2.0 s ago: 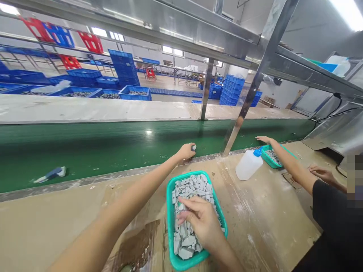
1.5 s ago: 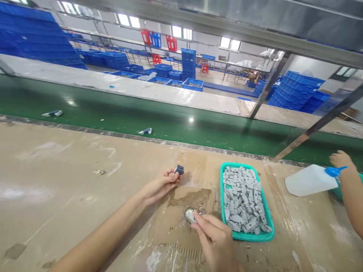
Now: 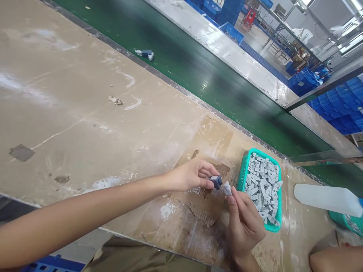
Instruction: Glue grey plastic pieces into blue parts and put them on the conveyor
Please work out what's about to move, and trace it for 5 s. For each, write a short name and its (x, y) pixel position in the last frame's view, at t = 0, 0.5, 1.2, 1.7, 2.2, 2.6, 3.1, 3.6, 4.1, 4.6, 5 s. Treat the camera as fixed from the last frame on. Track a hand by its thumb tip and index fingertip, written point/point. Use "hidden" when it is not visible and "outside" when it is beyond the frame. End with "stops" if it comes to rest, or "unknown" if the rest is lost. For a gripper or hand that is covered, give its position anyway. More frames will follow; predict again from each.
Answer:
blue plastic part: (216, 181) (221, 183) (233, 185) (282, 198) (239, 145) (211, 107) (208, 64) stops
grey plastic piece: (226, 189) (226, 184) (242, 182) hidden (266, 148) (220, 111) (216, 62) stops
left hand: (218, 190)/(219, 181) (218, 191)/(227, 183) (228, 182)/(230, 188) (231, 189)/(229, 185) (214, 145)/(208, 141) (201, 108)/(200, 104) (197, 85)/(198, 84) (198, 94)/(199, 92) (216, 106)/(220, 104) (272, 140)/(273, 135) (267, 142)/(271, 143)
right hand: (231, 200)/(233, 190) (228, 198)/(228, 189) (227, 200)/(232, 177) (226, 214)/(229, 180) (247, 178)/(244, 171) (248, 175)/(242, 170) (252, 171)/(247, 163) (253, 174)/(243, 163) (250, 190)/(241, 176) (252, 188)/(247, 184) (254, 188)/(245, 180)

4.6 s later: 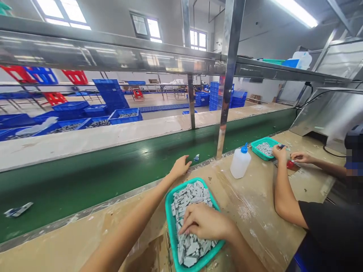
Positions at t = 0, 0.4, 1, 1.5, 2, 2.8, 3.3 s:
blue plastic part: (196, 158) (193, 159) outside hidden hidden outside outside
grey plastic piece: hidden (179, 232) outside outside outside outside outside
left hand: (190, 162)/(190, 157) (190, 165)/(194, 163) (89, 252)/(101, 245) outside/(85, 265) outside/(89, 270) outside outside
right hand: (185, 234)/(176, 239) (189, 228)/(177, 234) outside outside outside outside outside

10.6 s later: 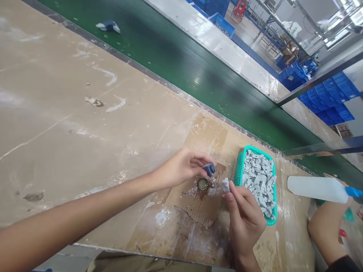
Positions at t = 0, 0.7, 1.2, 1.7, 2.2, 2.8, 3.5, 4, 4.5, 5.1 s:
blue plastic part: (209, 169) (209, 183) (194, 174) (183, 154) (173, 114) (181, 89) (159, 73) stops
grey plastic piece: (226, 185) (214, 182) (200, 169) (187, 154) (176, 118) (184, 92) (164, 74) stops
blue plastic part: hidden hidden hidden (310, 153) (310, 153) (310, 153) (301, 143) (312, 146) (254, 160) hidden
grey plastic piece: hidden hidden hidden hidden hidden hidden (266, 173) (268, 169) (241, 192) (209, 185)
left hand: (207, 176)/(215, 168) (212, 184)/(223, 178) (224, 184)/(218, 181) (215, 170)/(214, 161) (204, 129)/(198, 120) (210, 95)/(205, 89) (263, 135)/(266, 130) (260, 127)/(260, 125) (198, 130)/(205, 131) (206, 136)/(204, 135)
right hand: (229, 196)/(231, 184) (222, 196)/(221, 183) (233, 202)/(224, 175) (239, 206)/(231, 182) (256, 172)/(251, 161) (294, 177)/(272, 162) (270, 178)/(256, 168) (271, 174)/(266, 160) (244, 198)/(237, 187) (213, 194)/(207, 182)

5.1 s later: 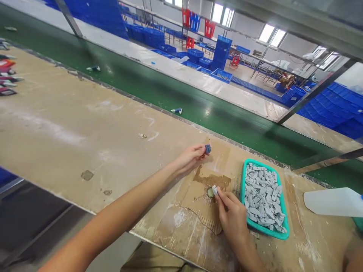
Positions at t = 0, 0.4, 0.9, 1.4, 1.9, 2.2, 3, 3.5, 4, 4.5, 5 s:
blue plastic part: (207, 150) (196, 154) (200, 160) (218, 178) (220, 184) (220, 186) (224, 186) (242, 176) (258, 154) (221, 119) (219, 116)
grey plastic piece: (215, 190) (210, 190) (208, 190) (229, 185) (224, 185) (224, 187) (226, 183) (242, 173) (269, 152) (226, 119) (225, 119)
left hand: (208, 149)/(208, 150) (211, 154)/(210, 154) (214, 160)/(213, 161) (220, 187)/(221, 181) (221, 191)/(224, 187) (221, 194)/(221, 188) (225, 192)/(225, 189) (224, 175)/(223, 175) (215, 146)/(213, 145) (202, 115)/(202, 116) unknown
right hand: (218, 197)/(213, 188) (217, 198)/(211, 188) (216, 199)/(209, 188) (233, 195)/(231, 183) (230, 197)/(226, 184) (233, 199)/(227, 185) (226, 200)/(226, 179) (260, 184)/(256, 174) (254, 183)/(252, 183) (264, 180)/(257, 178) (276, 180)/(265, 181)

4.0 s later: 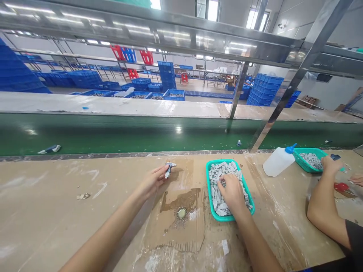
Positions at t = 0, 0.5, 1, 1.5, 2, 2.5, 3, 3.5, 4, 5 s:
blue plastic part: (169, 169) (155, 144) (149, 144) stops
grey plastic piece: (172, 165) (157, 144) (154, 145) stops
blue plastic part: (239, 143) (239, 143) (239, 143) (239, 143) (226, 142) (194, 155) (123, 189) (139, 192) (146, 192) (147, 192)
grey plastic piece: hidden hidden hidden (229, 173) (228, 170) (216, 179) (184, 210) (180, 212) stops
left hand: (170, 167)/(170, 167) (153, 142)/(155, 143) unknown
right hand: (220, 181)/(218, 182) (221, 175)/(218, 176) (227, 171)/(224, 175) (227, 171)/(225, 170) (227, 173)/(227, 164) (214, 184)/(215, 175) (187, 215)/(183, 209) (187, 217)/(177, 211) (187, 218)/(176, 211) (185, 218)/(175, 212)

